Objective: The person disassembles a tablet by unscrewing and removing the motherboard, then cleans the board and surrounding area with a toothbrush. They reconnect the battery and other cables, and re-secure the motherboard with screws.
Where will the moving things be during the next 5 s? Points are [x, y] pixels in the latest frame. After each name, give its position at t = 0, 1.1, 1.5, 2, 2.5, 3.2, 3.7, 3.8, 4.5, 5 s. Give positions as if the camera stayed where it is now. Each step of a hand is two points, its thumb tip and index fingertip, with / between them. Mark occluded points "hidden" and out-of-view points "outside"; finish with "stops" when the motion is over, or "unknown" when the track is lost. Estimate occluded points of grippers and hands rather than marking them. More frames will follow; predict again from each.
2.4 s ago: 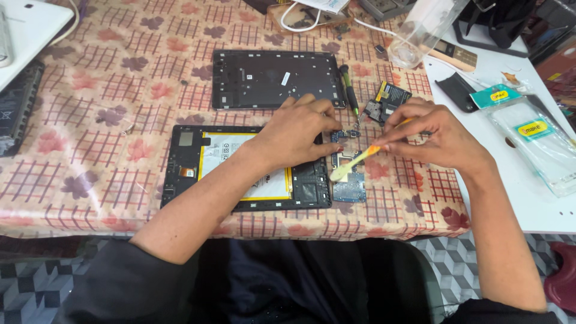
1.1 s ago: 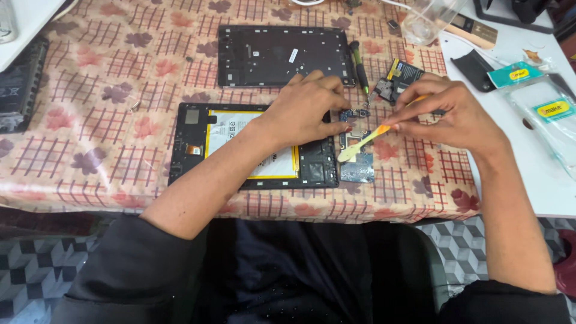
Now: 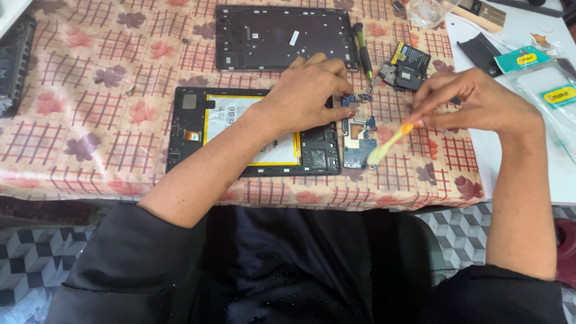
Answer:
yellow-orange toothbrush: [406, 128] [412, 130] [401, 97] [395, 96] [395, 97] [475, 26] [468, 25] [467, 25] [448, 39] [444, 44]
blue tablet motherboard: [359, 133] [359, 133] [359, 133] [359, 133] [359, 133] [360, 140] [365, 147] [361, 152] [362, 156] [345, 125]
left hand: [351, 118]/[347, 97] [351, 117]/[347, 97] [343, 106]/[347, 100] [342, 105]/[342, 103] [340, 105]/[342, 104] [348, 170]/[372, 103] [351, 131]/[389, 97] [350, 115]/[369, 109] [353, 137]/[373, 121] [345, 94]/[350, 88]
right hand: [424, 127]/[411, 114] [426, 128]/[414, 112] [418, 102]/[414, 88] [413, 103]/[408, 91] [412, 103]/[409, 93] [476, 36]/[485, 30] [469, 33]/[479, 24] [467, 33]/[478, 24] [450, 48]/[459, 31] [449, 50]/[456, 36]

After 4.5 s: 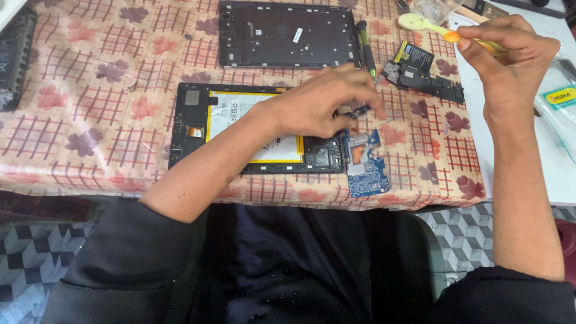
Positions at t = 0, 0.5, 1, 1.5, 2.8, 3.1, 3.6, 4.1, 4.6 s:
yellow-orange toothbrush: [453, 37] [449, 41] [436, 51] [435, 58] [432, 66] [423, 92] [401, 117] [396, 109] [393, 117]
blue tablet motherboard: [364, 154] [347, 123] [357, 125] stops
left hand: [355, 135]/[376, 119] [347, 91]/[353, 85] [337, 93]/[354, 92] [343, 95]/[346, 96] [356, 104]/[351, 93] [351, 101]/[341, 101] [351, 106]/[347, 92] [350, 110]/[351, 96] [348, 109]/[357, 88]
right hand: [455, 45]/[464, 28] [453, 48]/[461, 34] [446, 60]/[452, 45] [443, 63]/[450, 50] [436, 67]/[442, 62] [431, 89]/[436, 79] [416, 120]/[407, 103] [406, 118]/[401, 101] [403, 121]/[398, 104]

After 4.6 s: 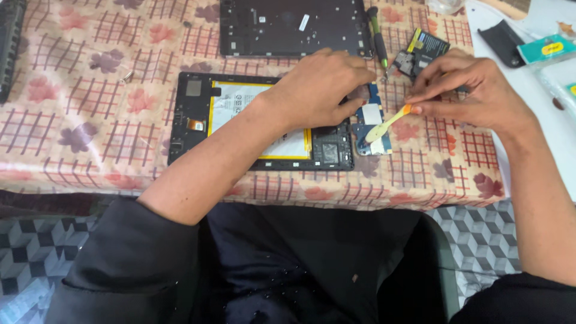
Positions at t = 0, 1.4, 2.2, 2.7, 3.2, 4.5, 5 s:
yellow-orange toothbrush: [406, 110] [403, 103] [398, 94] [402, 91] [396, 99] [415, 72] [409, 79]
left hand: [359, 102]/[370, 80] [356, 94]/[367, 79] [342, 94]/[370, 79] [344, 95]/[370, 78] [342, 87]/[370, 80] [362, 153]/[388, 48] [361, 154]/[388, 49]
right hand: [417, 114]/[411, 96] [414, 111]/[408, 93] [410, 101]/[408, 83] [409, 101]/[410, 84] [408, 107]/[406, 90] [424, 80]/[430, 65] [420, 85]/[426, 68]

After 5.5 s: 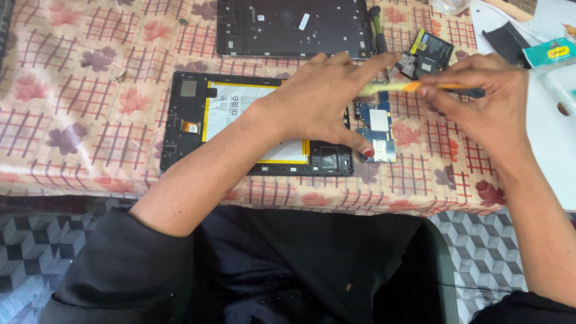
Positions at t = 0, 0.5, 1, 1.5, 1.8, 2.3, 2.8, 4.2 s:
yellow-orange toothbrush: [413, 86] [417, 85] [416, 93] [418, 107] [417, 110] [417, 115] [424, 104] [424, 119]
right hand: [425, 94]/[429, 77] [424, 92]/[428, 80] [427, 98]/[431, 85] [432, 107]/[432, 94] [432, 114]/[429, 100] [432, 119]/[429, 101] [435, 105]/[437, 91] [441, 128]/[435, 108]

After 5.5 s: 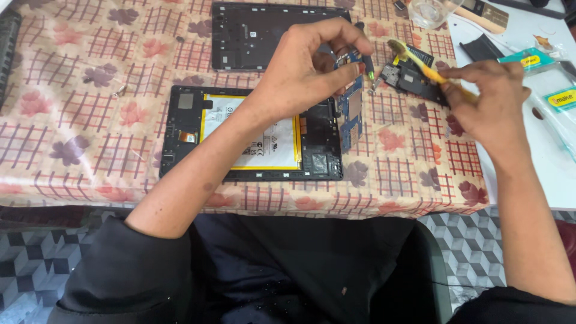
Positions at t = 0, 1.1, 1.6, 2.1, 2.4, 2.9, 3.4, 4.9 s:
blue tablet motherboard: [350, 102] [347, 136] [329, 147] [328, 146] [334, 150] [324, 141] [323, 137] [326, 144]
left hand: [358, 69]/[366, 50] [318, 72]/[322, 70] [296, 104]/[298, 99] [299, 111]/[296, 100] [301, 112]/[297, 100] [301, 121]/[301, 93] [298, 122]/[298, 110] [297, 114]/[302, 110]
right hand: [450, 90]/[447, 75] [357, 140]/[350, 91] [344, 195]/[325, 127] [340, 204]/[324, 123] [347, 205]/[332, 128] [337, 195]/[324, 119] [332, 193]/[320, 115] [313, 191]/[313, 131]

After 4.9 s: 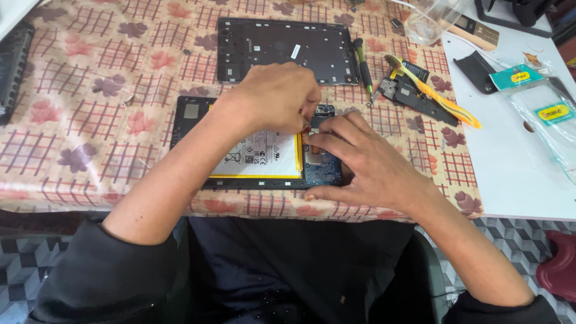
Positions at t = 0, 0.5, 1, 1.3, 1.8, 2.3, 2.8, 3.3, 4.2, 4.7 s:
left hand: [296, 123]/[300, 119] [299, 129]/[303, 121] [299, 128]/[303, 120] [301, 126]/[297, 104] [309, 117]/[315, 100] [301, 126]/[304, 127] [288, 143]/[303, 128] [294, 143]/[301, 134] [286, 140]/[299, 133] [281, 132]/[305, 112]
right hand: [309, 199]/[310, 140] [309, 195]/[312, 142] [311, 195]/[319, 135] [311, 195]/[322, 128] [311, 192]/[322, 128] [315, 194]/[326, 130] stops

